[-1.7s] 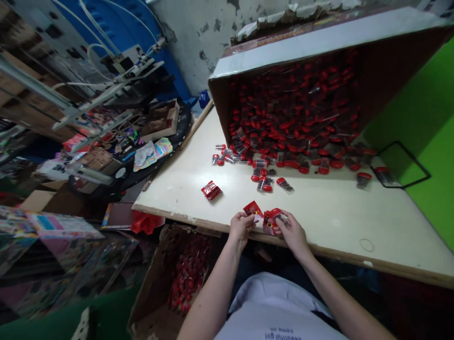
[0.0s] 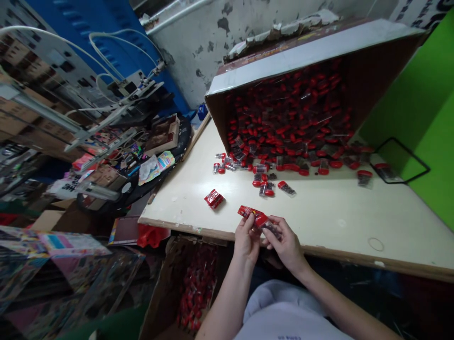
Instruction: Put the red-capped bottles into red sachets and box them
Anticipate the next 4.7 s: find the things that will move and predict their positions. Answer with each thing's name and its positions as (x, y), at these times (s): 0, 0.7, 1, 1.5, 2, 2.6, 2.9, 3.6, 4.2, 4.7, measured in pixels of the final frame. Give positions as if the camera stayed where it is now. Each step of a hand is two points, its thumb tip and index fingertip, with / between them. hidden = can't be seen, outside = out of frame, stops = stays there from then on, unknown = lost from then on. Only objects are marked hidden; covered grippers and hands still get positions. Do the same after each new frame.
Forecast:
red printed sachet: (250, 215) (250, 212) (249, 213) (248, 218) (246, 220) (247, 221) (255, 226) (190, 257) hidden hidden
red-capped clear bottle: (270, 227) (268, 225) (269, 228) (268, 233) (265, 233) (260, 235) (263, 235) (190, 265) hidden hidden
red-capped clear bottle: (286, 188) (286, 188) (286, 188) (286, 188) (286, 188) (286, 188) (286, 188) (286, 188) (311, 206) (305, 218)
left hand: (253, 214)/(253, 214) (254, 216)/(253, 213) (254, 217)/(252, 214) (257, 223)/(261, 222) (257, 225)/(263, 226) (251, 224)/(259, 227) (261, 231)/(267, 235) (200, 260)/(197, 264) (276, 227)/(271, 228) (270, 227)/(268, 228)
right hand: (266, 230)/(267, 220) (267, 227)/(265, 223) (263, 231)/(265, 220) (262, 235)/(265, 226) (259, 236)/(263, 223) (266, 248)/(264, 223) (266, 241)/(265, 220) (291, 186)/(293, 180) (308, 210)/(308, 203) (306, 220)/(308, 219)

